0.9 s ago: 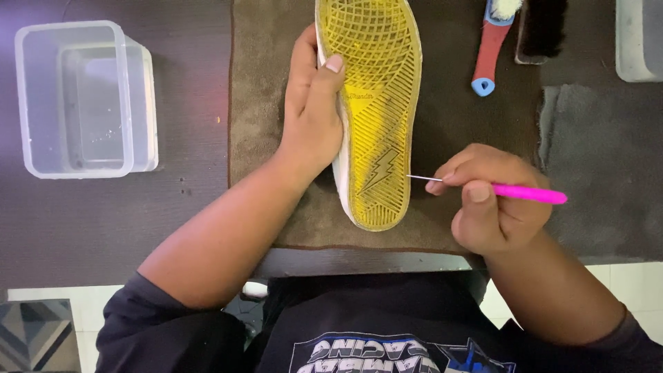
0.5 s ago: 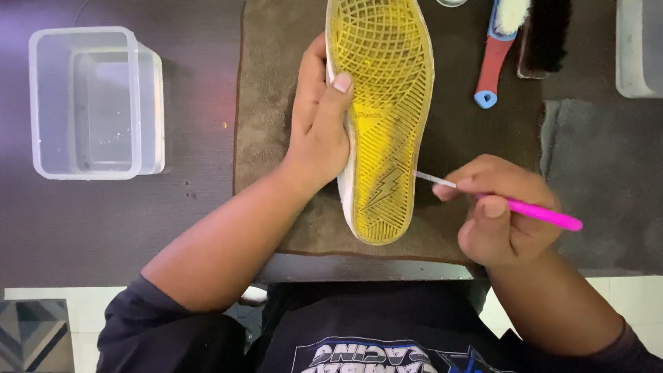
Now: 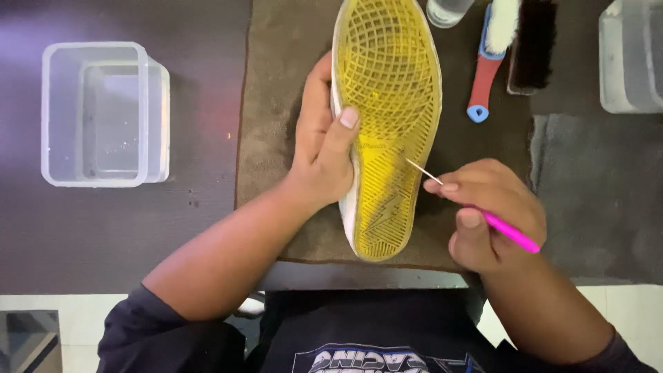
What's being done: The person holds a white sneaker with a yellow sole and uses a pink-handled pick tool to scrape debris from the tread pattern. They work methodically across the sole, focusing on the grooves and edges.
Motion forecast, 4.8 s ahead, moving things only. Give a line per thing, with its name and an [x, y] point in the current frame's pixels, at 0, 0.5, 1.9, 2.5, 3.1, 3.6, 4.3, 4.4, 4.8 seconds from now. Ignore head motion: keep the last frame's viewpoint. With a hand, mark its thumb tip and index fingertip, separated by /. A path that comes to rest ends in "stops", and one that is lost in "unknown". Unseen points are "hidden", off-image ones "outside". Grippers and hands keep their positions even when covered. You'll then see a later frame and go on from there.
pink-handled pick tool: [477, 209] [492, 217] [462, 228] [459, 224] [468, 221] [466, 239] [479, 243] [487, 240] [475, 244]
left hand: [351, 112]/[355, 55] [351, 115]/[354, 60] [350, 104]/[352, 58] [356, 107]/[352, 53] [349, 106]/[347, 54] [348, 105]/[348, 56] [347, 98]/[352, 67] stops
right hand: [468, 209]/[448, 193] [488, 218]/[451, 204] [454, 227]/[427, 219] [444, 220]/[420, 215] [467, 227]/[434, 209] [465, 253]/[429, 228] [483, 256]/[440, 235] [487, 250]/[447, 235] [468, 254]/[437, 245]

